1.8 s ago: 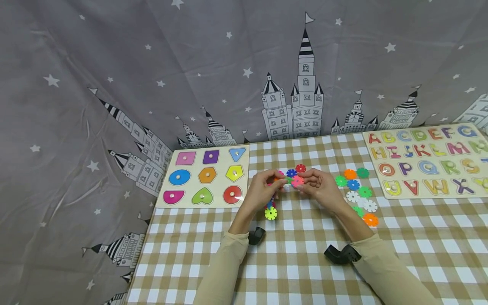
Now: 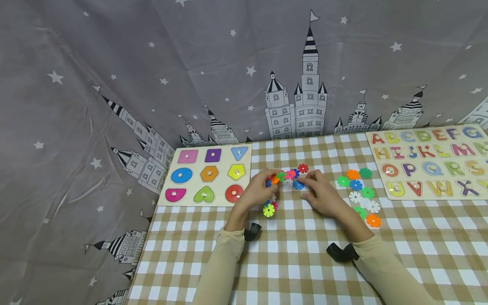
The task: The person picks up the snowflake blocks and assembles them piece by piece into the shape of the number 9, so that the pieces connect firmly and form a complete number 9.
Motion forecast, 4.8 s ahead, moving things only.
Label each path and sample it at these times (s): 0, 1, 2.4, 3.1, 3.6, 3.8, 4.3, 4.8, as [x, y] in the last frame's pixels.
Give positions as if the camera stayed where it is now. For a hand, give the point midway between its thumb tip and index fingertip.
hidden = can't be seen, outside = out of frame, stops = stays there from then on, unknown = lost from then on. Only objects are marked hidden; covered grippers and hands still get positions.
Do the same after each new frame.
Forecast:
multicolored snowflake block chain: [273, 193] [273, 198] [275, 201] [275, 202] [268, 201] [265, 200] stops
coral pink snowflake block: [290, 175] [289, 179] [292, 182] [284, 179] [276, 177] [272, 178] stops
light blue snowflake block: [298, 184] [299, 181] [300, 183] [290, 179] [284, 176] [280, 176] stops
white snowflake block: hidden hidden hidden hidden [288, 184] [288, 184] [290, 186] [293, 175]
left hand: [271, 179] [279, 179] [282, 182] [277, 178] [270, 177] [267, 176] stops
right hand: [289, 186] [289, 182] [290, 184] [290, 179] [284, 184] [279, 183] [279, 186] [283, 174]

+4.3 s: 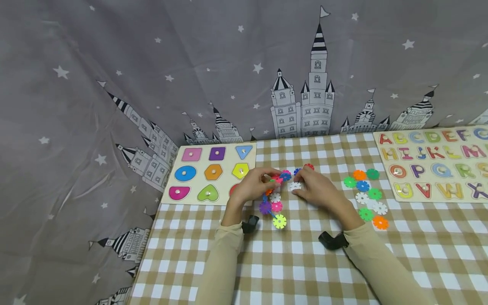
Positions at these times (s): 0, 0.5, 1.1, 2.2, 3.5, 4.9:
white snowflake block: [295, 186] [299, 174] [298, 175] [295, 176] [285, 178] [287, 179]
red snowflake block: [309, 167] hidden hidden hidden [308, 168] [302, 175]
right hand: [284, 186] [288, 173] [287, 174] [286, 176] [297, 169] [294, 176]

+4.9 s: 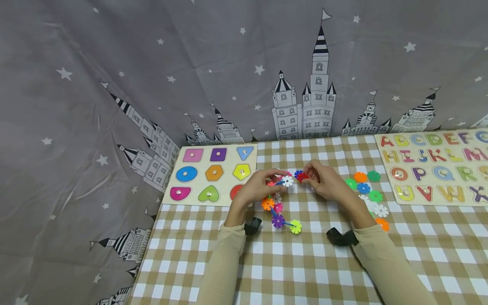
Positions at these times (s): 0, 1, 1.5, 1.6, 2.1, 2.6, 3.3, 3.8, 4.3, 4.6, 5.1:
white snowflake block: [287, 180] [286, 177] [285, 178] [286, 179] [287, 179] [282, 178] [280, 180] stops
red snowflake block: [303, 176] [295, 178] [294, 179] [295, 179] [296, 180] [292, 179] [289, 178] stops
right hand: [295, 177] [287, 179] [286, 183] [286, 184] [285, 184] [286, 178] [291, 178] [292, 181] [290, 175] stops

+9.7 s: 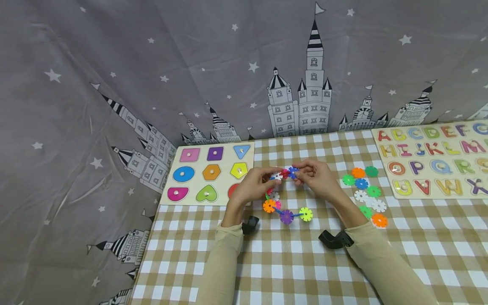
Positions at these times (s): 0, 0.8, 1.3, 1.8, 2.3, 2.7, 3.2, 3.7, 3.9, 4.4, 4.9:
white snowflake block: [277, 176] [268, 175] [264, 178] stops
red snowflake block: [284, 174] [276, 173] [270, 173] stops
dark blue snowflake block: [292, 172] [285, 171] [278, 169] [276, 172] stops
left hand: [274, 176] [266, 175] [261, 174] [261, 177] [263, 177] [265, 176] [266, 176] [265, 176] [266, 177] [270, 174] [270, 175]

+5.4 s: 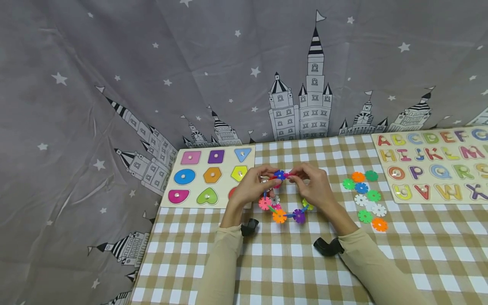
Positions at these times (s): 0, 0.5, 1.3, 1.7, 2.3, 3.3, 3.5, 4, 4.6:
multicolored snowflake block chain: [278, 212] [278, 213] [265, 212] [265, 214] [266, 214] [270, 215] stops
coral pink snowflake block: [265, 203] [264, 205] [251, 204] [251, 206] [252, 208] [255, 208] [256, 209] [257, 206] [259, 210]
white snowflake block: [265, 180] [264, 180] [250, 179] [251, 180] [252, 181] hidden hidden hidden hidden
dark blue snowflake block: [280, 175] [280, 176] [263, 174] [263, 176] [261, 177] [265, 178] stops
magenta snowflake block: [289, 176] [289, 178] [272, 176] [272, 178] [270, 178] [274, 179] stops
bright pink snowflake block: [275, 183] [275, 183] [275, 183] [274, 183] [281, 182] [284, 179] stops
left hand: [272, 177] [272, 179] [257, 176] [256, 178] [258, 180] [260, 179] [262, 179] stops
right hand: [281, 176] [279, 178] [277, 179] [267, 182] [274, 181] [277, 176] stops

